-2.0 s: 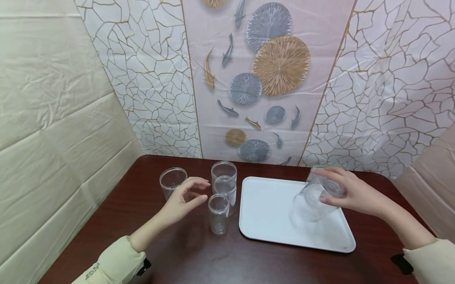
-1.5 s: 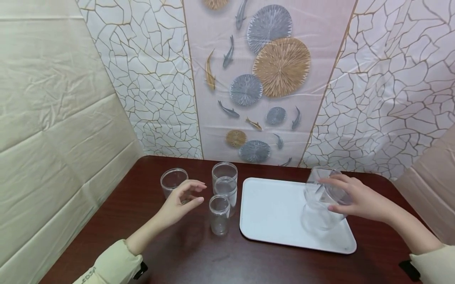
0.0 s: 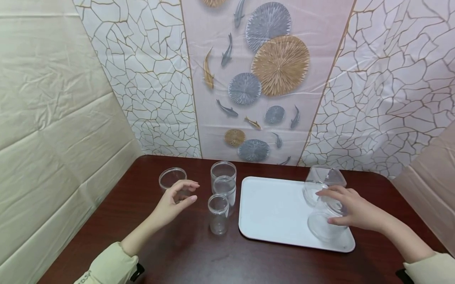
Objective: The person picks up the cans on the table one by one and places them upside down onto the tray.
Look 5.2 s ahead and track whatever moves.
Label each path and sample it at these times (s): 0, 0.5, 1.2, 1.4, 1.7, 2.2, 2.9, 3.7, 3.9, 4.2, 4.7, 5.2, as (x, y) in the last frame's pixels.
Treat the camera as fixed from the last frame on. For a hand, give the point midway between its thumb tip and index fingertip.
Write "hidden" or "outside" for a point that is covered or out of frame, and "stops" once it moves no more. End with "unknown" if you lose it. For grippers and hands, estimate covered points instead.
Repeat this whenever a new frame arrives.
left hand: (203, 192) (201, 193) (202, 193) (202, 194) (206, 194) (214, 193) (209, 189) (200, 182) (198, 180) (196, 177) (193, 178) (192, 181)
right hand: (325, 207) (325, 208) (324, 206) (323, 204) (319, 202) (312, 202) (307, 206) (305, 207) (305, 208) (303, 208) (300, 208) (292, 207)

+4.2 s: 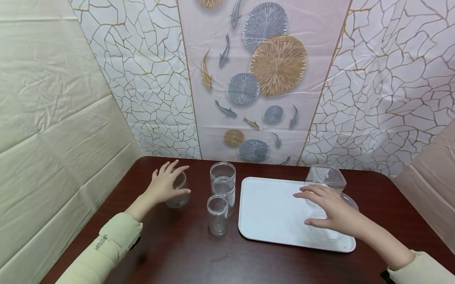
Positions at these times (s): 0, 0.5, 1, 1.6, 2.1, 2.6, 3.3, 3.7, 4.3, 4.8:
medium round clear plastic jar: (174, 189) (174, 189) (174, 188) (176, 183) (180, 176) (186, 163) (198, 160) (209, 159) (219, 157) (228, 160)
left hand: (195, 177) (192, 179) (191, 182) (189, 176) (191, 170) (195, 163) (204, 158) (210, 156) (216, 151) (222, 152)
right hand: (302, 208) (298, 208) (291, 207) (286, 205) (284, 199) (283, 189) (287, 177) (290, 172) (296, 161) (297, 159)

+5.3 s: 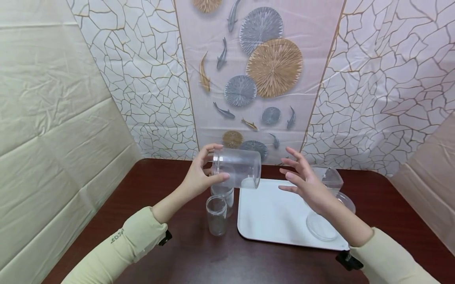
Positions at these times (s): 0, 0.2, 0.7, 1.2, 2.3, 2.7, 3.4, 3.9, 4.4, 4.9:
medium round clear plastic jar: (237, 168) (240, 172) (246, 178) (251, 185) (251, 180) (253, 184) (257, 186) (261, 184) (267, 180) (273, 175)
left hand: (231, 160) (234, 163) (240, 170) (245, 175) (245, 173) (243, 181) (237, 185) (233, 193) (226, 199) (224, 203)
right hand: (289, 158) (287, 158) (281, 161) (273, 164) (269, 169) (270, 171) (273, 172) (277, 169) (283, 166) (288, 163)

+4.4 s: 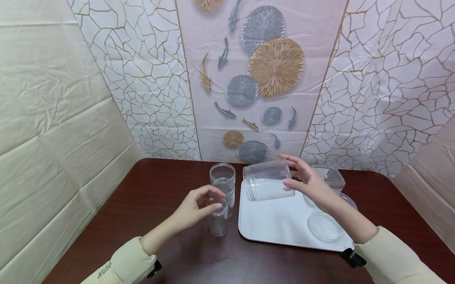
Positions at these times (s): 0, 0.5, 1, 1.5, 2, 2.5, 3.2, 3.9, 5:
medium round clear plastic jar: (269, 181) (275, 175) (280, 175) (283, 176) (283, 178) (286, 180) (286, 181) (288, 177) (289, 181)
left hand: (227, 200) (225, 204) (222, 205) (216, 208) (211, 207) (207, 209) stops
right hand: (285, 167) (290, 164) (294, 162) (291, 164) (287, 167) (282, 170) (280, 172) (281, 168) (282, 174)

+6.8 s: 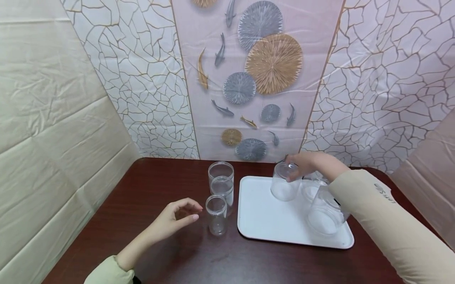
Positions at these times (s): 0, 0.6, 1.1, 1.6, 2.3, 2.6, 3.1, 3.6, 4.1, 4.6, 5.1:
left hand: (204, 211) (204, 211) (205, 211) (208, 208) (211, 199) (212, 195) (218, 180) (223, 178) (234, 182) (239, 186) (237, 186)
right hand: (290, 172) (302, 185) (320, 201) (323, 203) (317, 200) (312, 195) (302, 184) (291, 184) (279, 188) (273, 192) (273, 193)

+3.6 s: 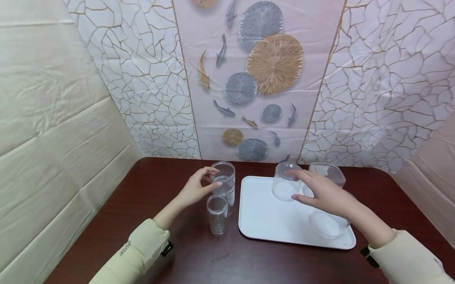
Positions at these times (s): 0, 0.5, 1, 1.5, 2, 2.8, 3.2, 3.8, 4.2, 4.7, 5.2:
tall slim clear plastic jar: (224, 196) (224, 196) (225, 196) (227, 194) (227, 188) (226, 176) (225, 167) (227, 155) (231, 153) (235, 155) (244, 169)
left hand: (224, 178) (235, 182) (240, 186) (238, 186) (235, 178) (228, 167) (222, 158) (216, 151) (219, 149) (221, 152) (230, 165)
right hand: (292, 184) (280, 188) (274, 192) (274, 193) (277, 186) (282, 177) (284, 172) (293, 160) (291, 159) (286, 159) (282, 162)

